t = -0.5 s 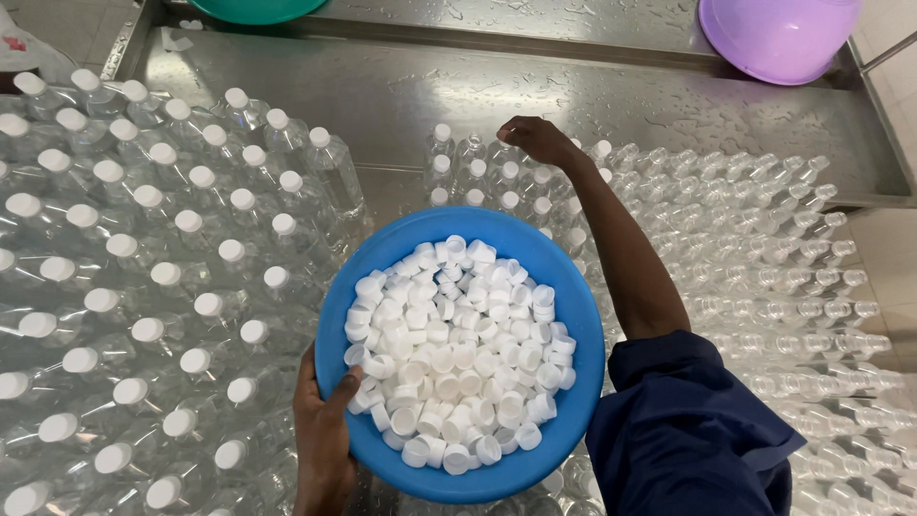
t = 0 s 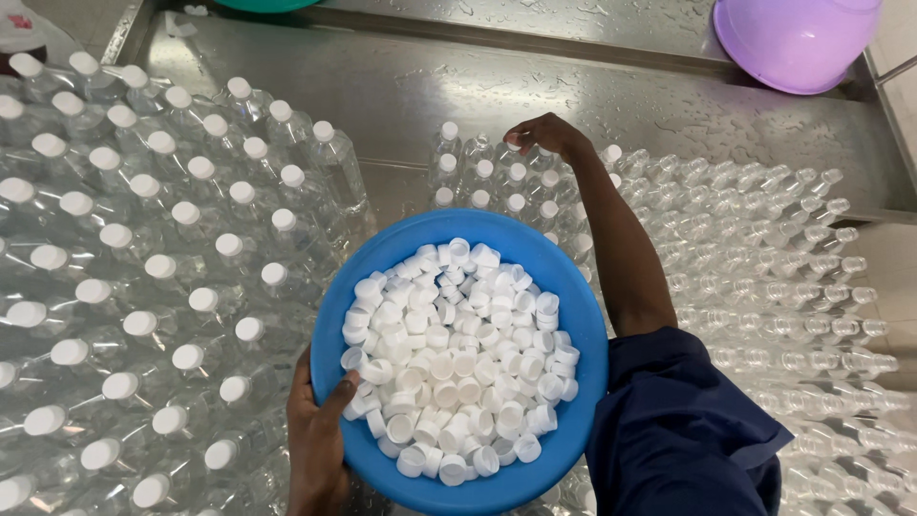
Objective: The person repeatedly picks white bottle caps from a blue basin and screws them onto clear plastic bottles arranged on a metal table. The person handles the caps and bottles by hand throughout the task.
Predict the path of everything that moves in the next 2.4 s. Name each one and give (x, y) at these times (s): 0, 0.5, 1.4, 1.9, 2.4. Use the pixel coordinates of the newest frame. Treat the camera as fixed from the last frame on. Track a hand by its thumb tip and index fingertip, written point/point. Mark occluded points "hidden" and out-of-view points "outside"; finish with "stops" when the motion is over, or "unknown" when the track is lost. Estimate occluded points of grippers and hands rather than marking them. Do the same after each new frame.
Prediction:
white bottle cap: hidden (510, 122) (494, 119) (488, 132) (487, 138)
right hand: (509, 139)/(507, 139) (483, 135)/(485, 124) (485, 124)/(483, 109) (477, 138)/(479, 128) (482, 127)/(478, 132)

